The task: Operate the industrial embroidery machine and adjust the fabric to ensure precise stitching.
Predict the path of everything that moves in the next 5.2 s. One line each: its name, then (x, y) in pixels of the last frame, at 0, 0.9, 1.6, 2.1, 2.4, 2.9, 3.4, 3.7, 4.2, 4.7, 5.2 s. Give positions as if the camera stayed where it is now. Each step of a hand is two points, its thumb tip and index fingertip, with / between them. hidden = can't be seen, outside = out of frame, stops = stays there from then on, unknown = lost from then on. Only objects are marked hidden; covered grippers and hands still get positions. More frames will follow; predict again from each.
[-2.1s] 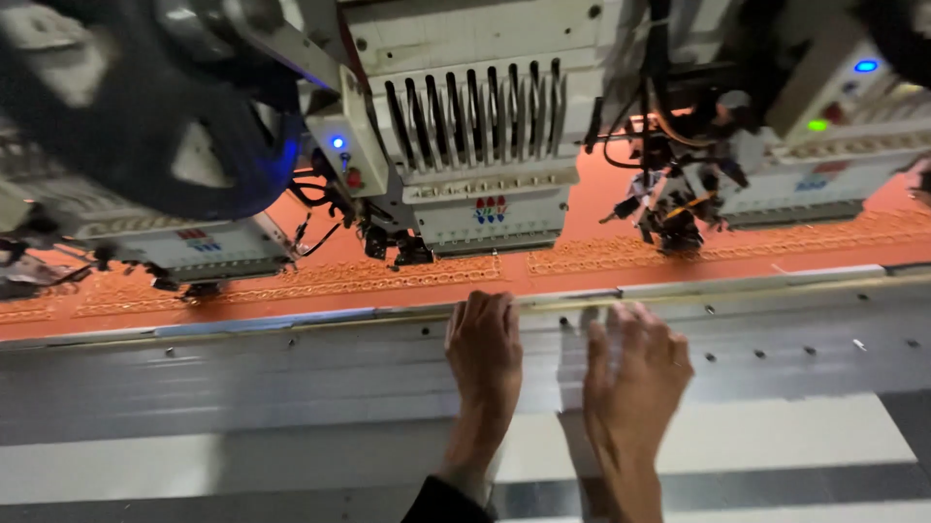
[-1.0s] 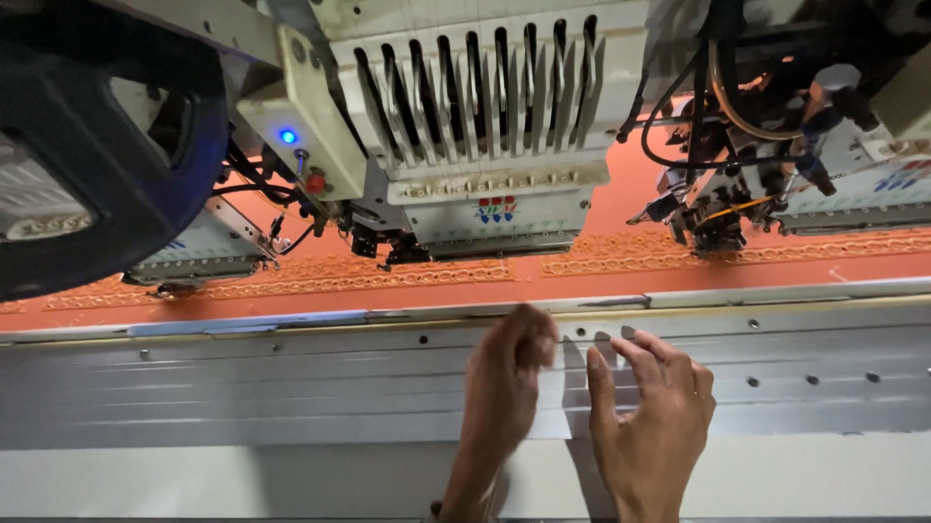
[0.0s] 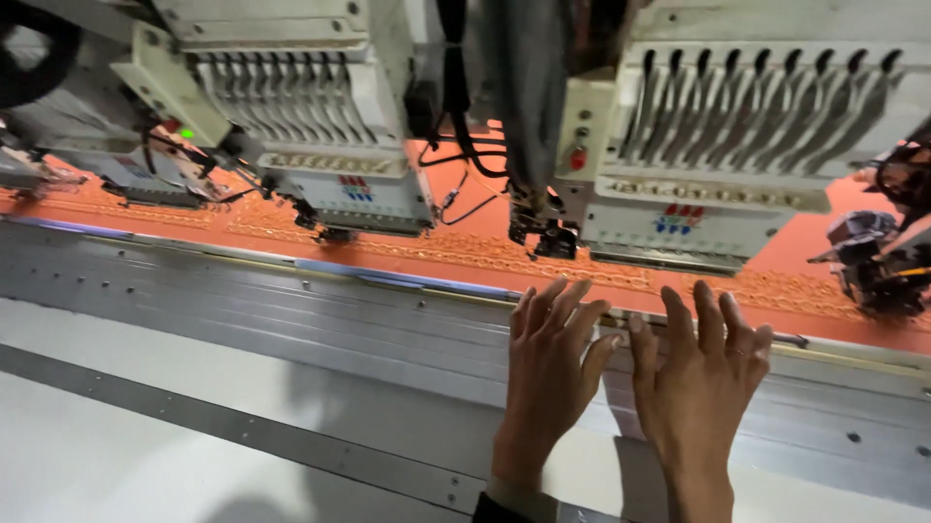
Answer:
left hand: (610, 338)/(603, 312) (506, 261)/(513, 271) (516, 242)/(509, 227) (545, 304)/(533, 326) (581, 325)/(563, 325) (573, 272)/(575, 281) (566, 274)/(568, 281) (570, 269)/(567, 288) (554, 268)/(559, 285) (618, 309)/(620, 309) (642, 322)/(651, 318)
right hand: (638, 329)/(667, 300) (558, 314)/(567, 295) (558, 321)/(566, 301) (564, 316)/(570, 301) (625, 311)/(632, 306) (605, 308)/(617, 302) (597, 314)/(604, 304) (599, 315)/(607, 308) (606, 316)/(609, 312) (635, 313)/(629, 286) (657, 315)/(653, 307)

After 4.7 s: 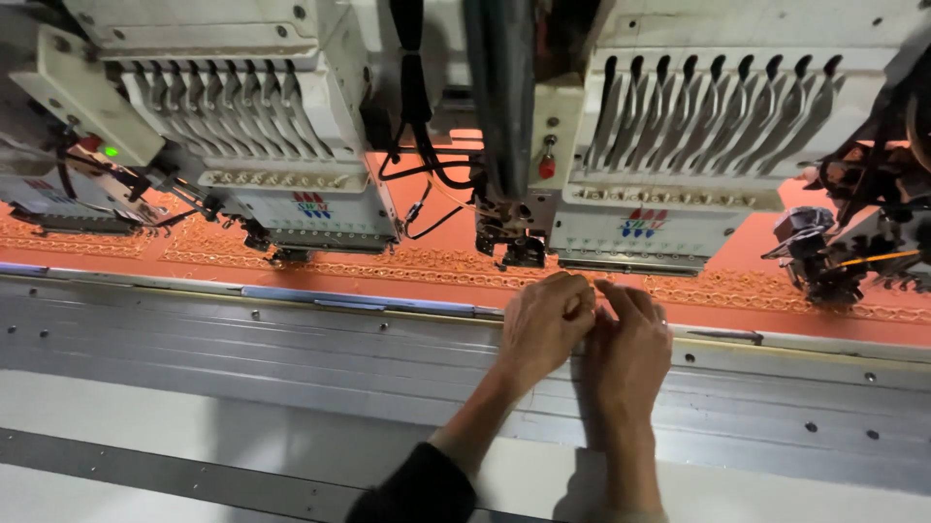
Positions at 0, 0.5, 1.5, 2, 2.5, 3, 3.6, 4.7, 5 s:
left hand: (583, 312)/(584, 311) (607, 322)/(615, 318) (411, 283)/(396, 277) (480, 279)/(487, 272) (488, 261)/(494, 255) (528, 310)/(514, 328) (401, 276)/(381, 278) (406, 290)/(416, 292) (492, 337)/(487, 376)
right hand: (599, 314)/(592, 288) (620, 315)/(615, 307) (524, 327)/(527, 332) (561, 308)/(552, 337) (555, 310)/(549, 334) (552, 298)/(542, 288) (466, 315)/(453, 309) (569, 308)/(554, 319) (560, 312)/(546, 322)

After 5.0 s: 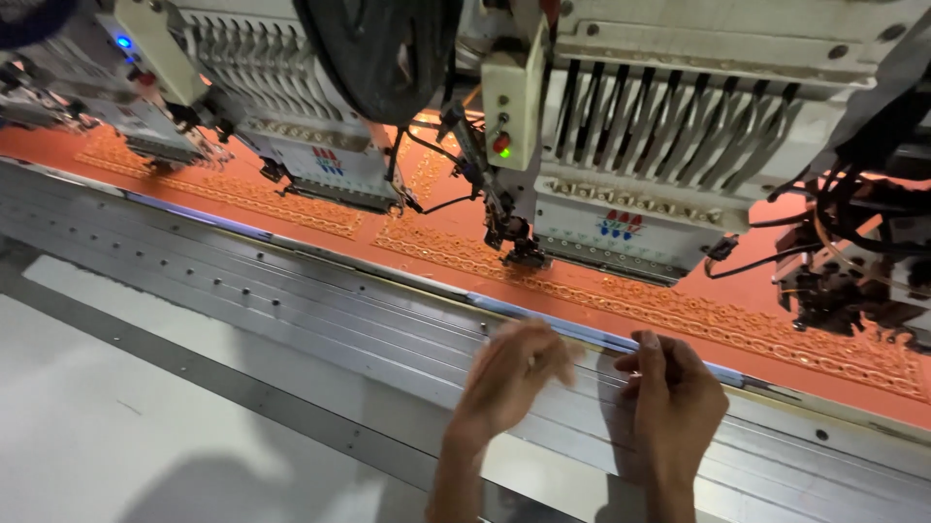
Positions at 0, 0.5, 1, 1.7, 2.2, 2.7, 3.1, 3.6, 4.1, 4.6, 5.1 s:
left hand: (572, 346)/(558, 383) (571, 309)/(560, 299) (558, 295)/(558, 301) (565, 310)/(555, 287) (566, 313)/(570, 287) (532, 289)/(545, 297) (575, 313)/(561, 304) (573, 289)/(569, 292) (568, 312)/(570, 319) (484, 287)/(458, 276) (437, 238)/(437, 242)

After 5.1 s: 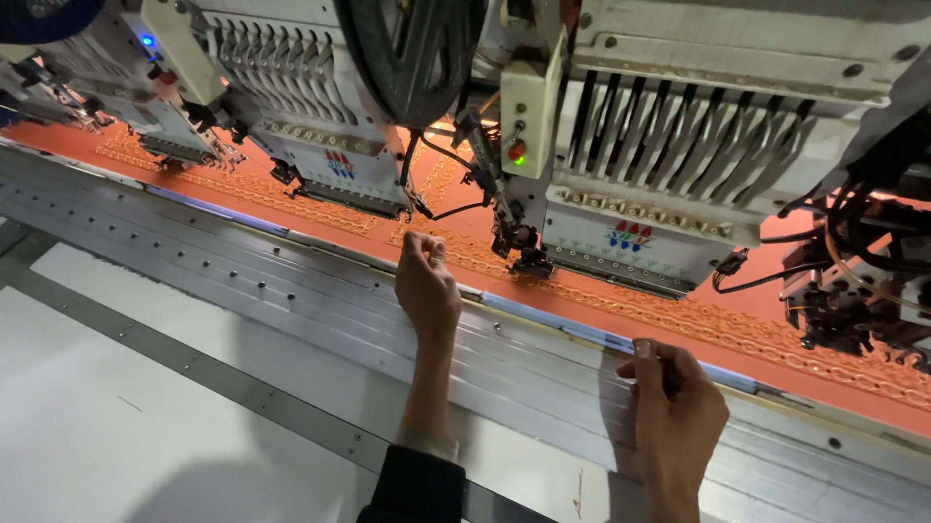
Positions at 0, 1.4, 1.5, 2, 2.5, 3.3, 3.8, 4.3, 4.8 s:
left hand: (436, 248)/(437, 252) (432, 251)/(436, 257) (446, 243)/(447, 246) (456, 274)/(449, 300) (455, 268)/(455, 267) (480, 264)/(476, 284) (478, 278)/(462, 262) (470, 261)/(473, 263) (506, 356)/(519, 353)
right hand: (645, 346)/(629, 360) (649, 358)/(635, 364) (649, 358)/(634, 362) (659, 361)/(645, 362) (517, 320)/(515, 295) (510, 325)/(512, 311) (512, 329)/(511, 315) (516, 329)/(516, 313) (524, 327)/(523, 316)

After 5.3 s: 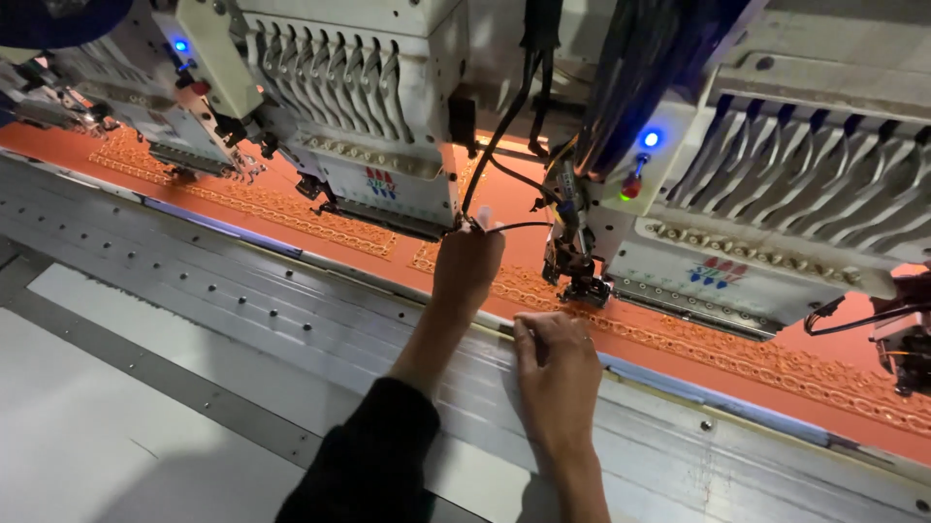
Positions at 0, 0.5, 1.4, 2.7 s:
left hand: (489, 242)/(484, 250) (507, 232)/(505, 229) (528, 317)/(527, 355) (475, 279)/(488, 261)
right hand: (520, 326)/(517, 322) (526, 324)/(526, 321) (591, 318)/(577, 336) (570, 331)/(593, 312)

